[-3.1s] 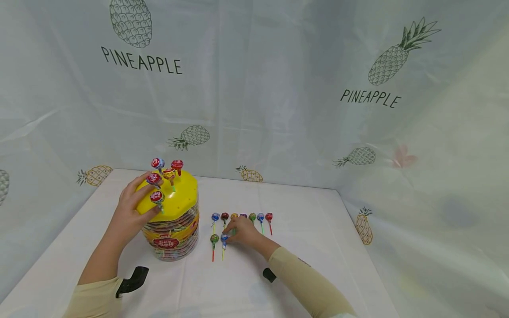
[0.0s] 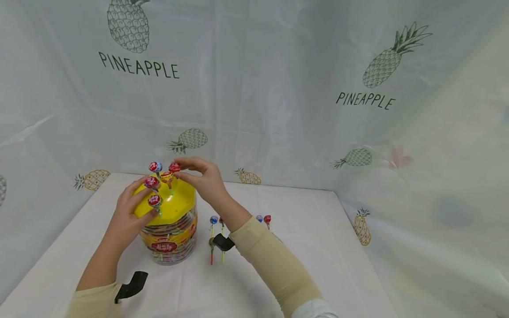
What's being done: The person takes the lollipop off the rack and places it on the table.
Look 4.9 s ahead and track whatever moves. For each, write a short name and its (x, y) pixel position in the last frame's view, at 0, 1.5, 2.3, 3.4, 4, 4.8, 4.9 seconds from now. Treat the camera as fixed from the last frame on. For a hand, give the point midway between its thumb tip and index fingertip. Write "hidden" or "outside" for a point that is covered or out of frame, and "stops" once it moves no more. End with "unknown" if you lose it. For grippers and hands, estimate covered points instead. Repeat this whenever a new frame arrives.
red lollipop with yellow stick: (175, 168) (226, 194) (239, 220) (237, 234) (233, 240) stops
right hand: (172, 167) (222, 192) (236, 219) (234, 237) (232, 242) stops

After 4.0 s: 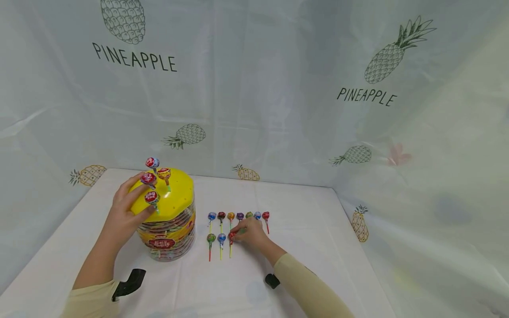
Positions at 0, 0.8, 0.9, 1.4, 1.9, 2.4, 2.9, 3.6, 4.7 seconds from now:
orange lollipop with green stick: (164, 175) (164, 175) (164, 175) (164, 175) (164, 175) (164, 175) (176, 181) (179, 176) (234, 205)
left hand: (149, 198) (150, 198) (151, 198) (154, 201) (161, 203) (154, 202) (152, 191) stops
right hand: (230, 239) (230, 240) (230, 240) (231, 238) (223, 209) (203, 192) (180, 180) (177, 175) (230, 205)

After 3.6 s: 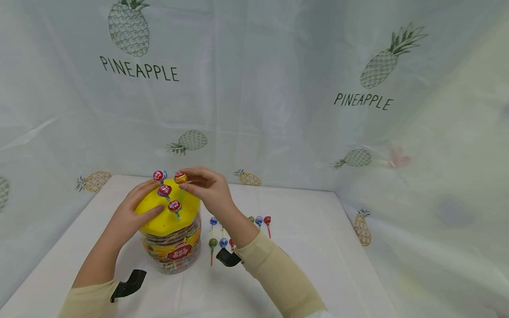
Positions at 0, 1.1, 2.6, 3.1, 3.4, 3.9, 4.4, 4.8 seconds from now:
orange lollipop with green stick: (181, 178) (234, 208) (247, 238) (245, 241) stops
right hand: (179, 179) (231, 209) (245, 240) (243, 243) (241, 243) (242, 239) (237, 205) (212, 191)

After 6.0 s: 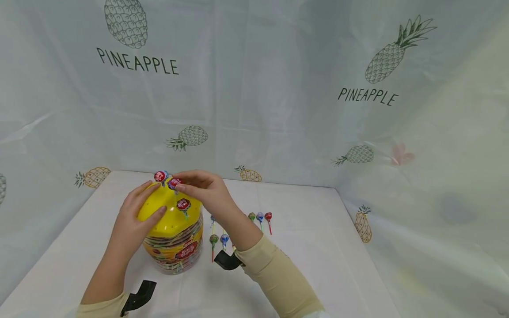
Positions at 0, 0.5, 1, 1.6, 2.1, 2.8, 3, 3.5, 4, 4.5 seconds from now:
purple lollipop with yellow stick: (174, 184) (207, 181) (240, 193) (255, 214) (255, 229) (255, 238) stops
right hand: (173, 183) (207, 179) (237, 193) (253, 215) (253, 231) (253, 241) stops

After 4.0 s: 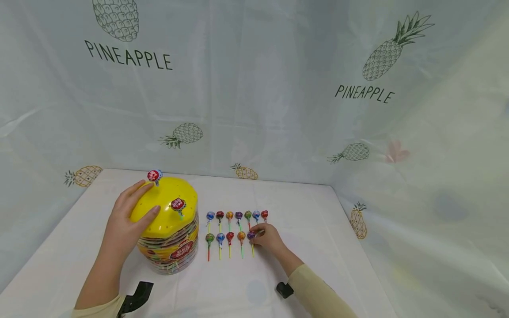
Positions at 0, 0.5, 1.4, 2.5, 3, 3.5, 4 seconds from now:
right hand: (250, 241) (250, 240) (250, 240) (250, 240) (251, 239) (242, 216) (209, 205)

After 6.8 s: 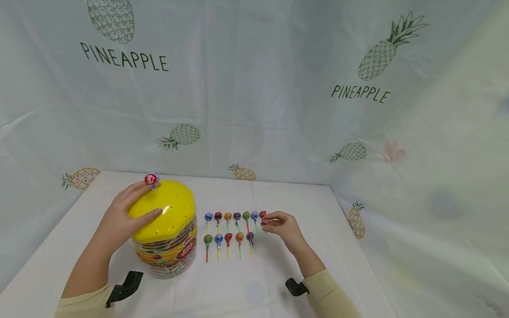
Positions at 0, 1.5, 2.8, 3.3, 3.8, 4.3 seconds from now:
green lollipop with green stick: (265, 223) (259, 236) (259, 235) (259, 239) hidden hidden
right hand: (263, 226) (257, 239) (257, 235) (245, 206) (202, 191) (172, 183)

